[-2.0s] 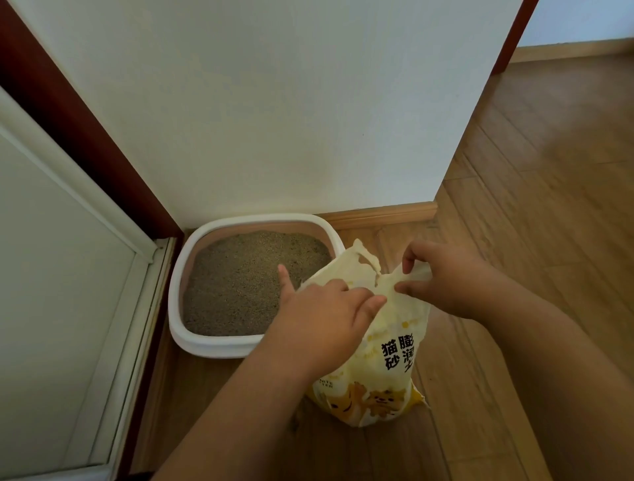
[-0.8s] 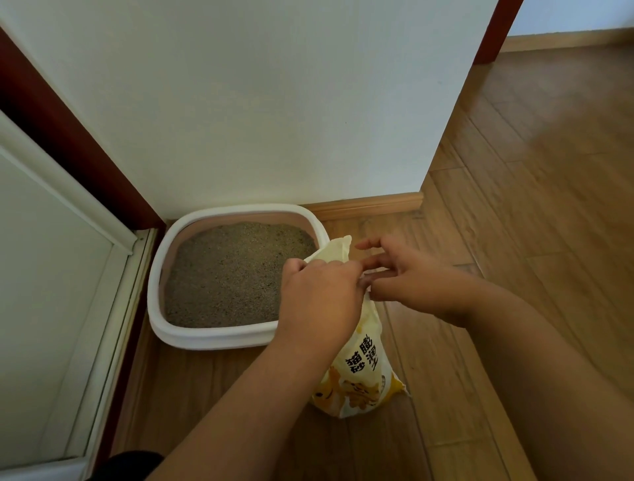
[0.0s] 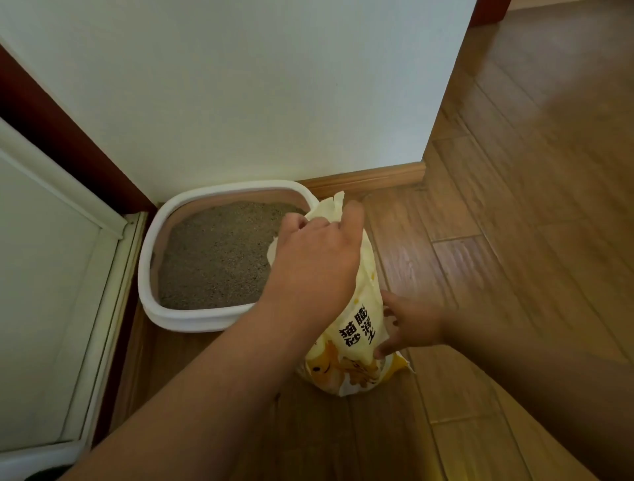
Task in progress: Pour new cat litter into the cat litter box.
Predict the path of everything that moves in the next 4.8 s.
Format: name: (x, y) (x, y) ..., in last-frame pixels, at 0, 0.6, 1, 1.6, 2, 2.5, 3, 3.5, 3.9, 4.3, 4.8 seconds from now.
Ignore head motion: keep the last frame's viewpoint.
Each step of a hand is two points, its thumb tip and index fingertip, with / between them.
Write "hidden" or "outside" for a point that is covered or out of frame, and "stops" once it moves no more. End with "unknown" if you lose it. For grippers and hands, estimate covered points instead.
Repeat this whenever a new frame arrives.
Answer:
yellow cat litter bag: (352, 315) (353, 315) (352, 319) (341, 274) (329, 251) (294, 265) (290, 258) stops
left hand: (345, 250)/(357, 215) (392, 241)/(362, 258) (406, 236)/(377, 257) (361, 150)/(325, 185) (303, 93)/(287, 138) (249, 155)/(259, 171) (202, 166)/(216, 165) (176, 175)/(191, 170) (174, 185)/(185, 177) (175, 191)/(186, 183) (176, 195)/(187, 188)
right hand: (374, 360)/(361, 293) (380, 383)/(369, 311) (380, 372)/(367, 335) (391, 344)/(378, 321) (384, 313)/(382, 272) (374, 311)/(367, 292) (380, 283)/(371, 274) (381, 266)/(370, 260) (382, 255)/(369, 250) (381, 254)/(365, 253) (375, 243)/(358, 243)

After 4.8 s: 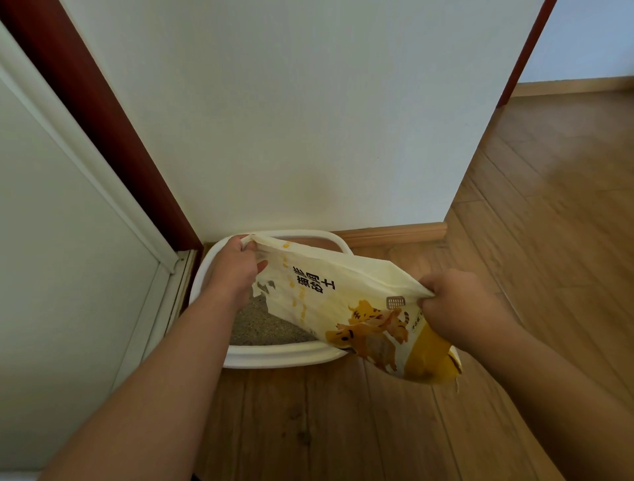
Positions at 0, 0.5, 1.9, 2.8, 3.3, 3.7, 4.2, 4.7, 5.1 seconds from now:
yellow cat litter bag: (349, 303) (356, 304) (371, 333) (380, 345) (379, 342) (391, 338) (454, 324) (464, 299) (451, 295)
left hand: (250, 242)/(258, 237) (256, 248)/(264, 243) (331, 257)/(340, 257) (364, 284)/(353, 259) (282, 310)/(293, 289) (299, 293)/(301, 295) (351, 268)/(349, 276) (377, 252)/(382, 260) (381, 258)/(385, 265)
right hand: (429, 297)/(412, 296) (439, 294)/(416, 293) (435, 354)/(429, 343) (369, 287)/(374, 285) (390, 293)/(391, 292) (419, 285)/(417, 285) (497, 246)/(499, 257) (546, 246)/(544, 253) (521, 256)/(519, 262)

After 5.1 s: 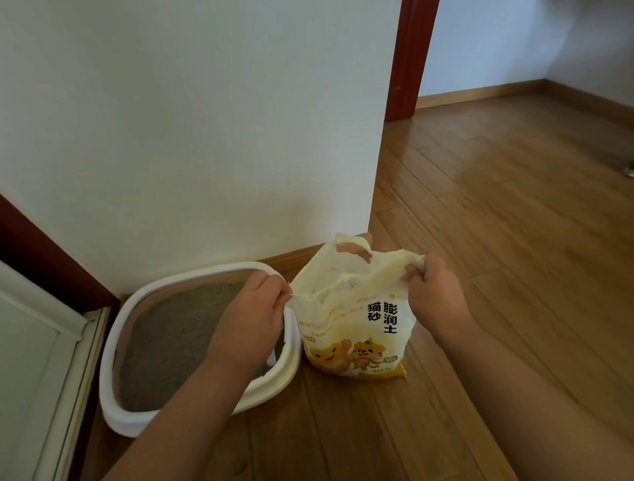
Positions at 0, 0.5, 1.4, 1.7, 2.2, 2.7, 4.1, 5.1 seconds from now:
yellow cat litter bag: (355, 315) (354, 315) (359, 319) (358, 322) (353, 326) (348, 317) (331, 244) (326, 244)
left hand: (282, 292)/(287, 298) (299, 300)/(301, 281) (319, 295)/(316, 296) (310, 297)/(309, 288) (314, 300)/(318, 294) (303, 287)/(295, 280) (287, 221)/(289, 216) (286, 238)/(288, 244)
right hand: (411, 265)/(412, 270) (419, 278)/(413, 281) (412, 292)/(414, 292) (417, 297)/(417, 284) (394, 311)/(396, 312) (392, 285)/(391, 275) (370, 204)/(367, 199) (358, 224)/(358, 226)

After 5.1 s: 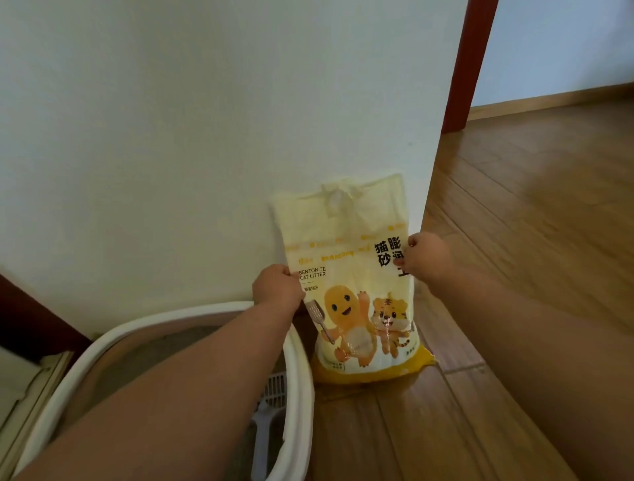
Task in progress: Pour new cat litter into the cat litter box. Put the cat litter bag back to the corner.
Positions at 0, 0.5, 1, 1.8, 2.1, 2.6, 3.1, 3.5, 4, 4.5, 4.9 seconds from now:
yellow cat litter bag: (355, 283) (358, 282) (364, 272) stops
left hand: (297, 273)/(299, 283) (308, 285)/(288, 264) (217, 363)/(214, 330) outside outside outside outside outside outside outside outside
right hand: (401, 258)/(402, 260) (396, 280)/(397, 253) (303, 310)/(329, 268) outside/(147, 438) outside/(123, 470) outside outside outside outside outside outside

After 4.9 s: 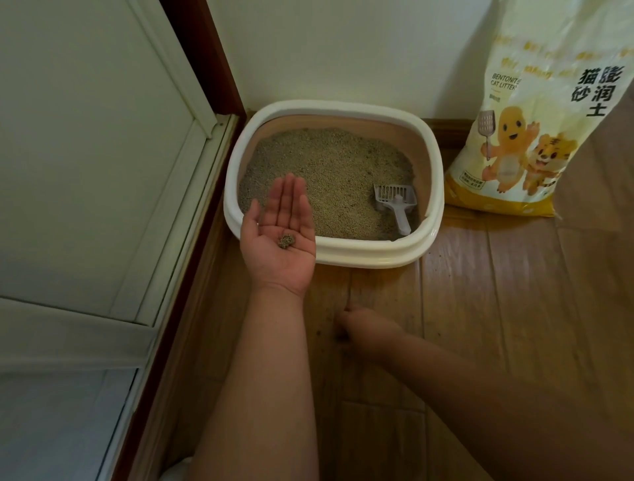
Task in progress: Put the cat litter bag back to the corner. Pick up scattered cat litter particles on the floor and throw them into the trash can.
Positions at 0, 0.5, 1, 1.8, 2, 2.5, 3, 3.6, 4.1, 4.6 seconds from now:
small gray litter clump: (285, 241) (285, 242) (306, 240) (261, 224) (245, 229) (233, 238) (273, 258) (261, 261) (267, 264) (267, 272)
small gray litter clump: (340, 334) (349, 238) (310, 220) (257, 211) (241, 216) (231, 225) (271, 246) (259, 249) (265, 253) (266, 259)
left hand: (266, 200)/(293, 184) (265, 206)/(287, 188) (283, 202)/(311, 186) (240, 186)/(263, 165) (227, 191)/(249, 170) (219, 198)/(242, 180) (261, 220)/(284, 206) (253, 226)/(268, 207) (257, 230)/(273, 211) (261, 236)/(276, 218)
right hand: (344, 340)/(337, 325) (339, 240)/(341, 234) (315, 228)/(308, 208) (319, 286)/(317, 283) (321, 323)/(315, 317) (316, 315)/(313, 315) (278, 237)/(268, 227) (350, 253)/(364, 264) (355, 254)/(363, 265) (367, 296)/(373, 265)

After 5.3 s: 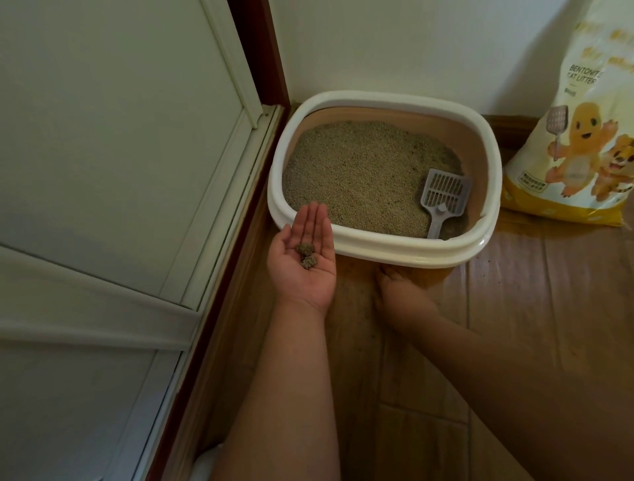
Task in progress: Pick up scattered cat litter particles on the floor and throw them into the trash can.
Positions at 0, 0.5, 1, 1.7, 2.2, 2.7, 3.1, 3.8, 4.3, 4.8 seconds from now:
small gray litter clump: (309, 262) (301, 263) (310, 261) (329, 258) (320, 260) (322, 260) (331, 258) (329, 252) (332, 253) (345, 251)
small gray litter clump: (305, 250) (298, 251) (307, 249) (325, 247) (317, 248) (320, 248) (327, 246) (326, 241) (329, 241) (342, 239)
left hand: (298, 226)/(316, 209) (291, 226)/(310, 210) (300, 224)/(319, 207) (320, 222)/(339, 206) (311, 221)/(331, 207) (313, 222)/(334, 206) (320, 226)/(339, 208) (320, 216)/(336, 197) (322, 216)/(341, 199) (335, 213)/(355, 196)
right hand: (378, 290)/(377, 265) (362, 292)/(352, 269) (351, 307)/(346, 272) (389, 304)/(388, 292) (370, 298)/(367, 292) (372, 302)/(368, 303) (357, 244)/(358, 240) (370, 329)/(363, 310) (376, 330)/(368, 325) (395, 312)/(393, 314)

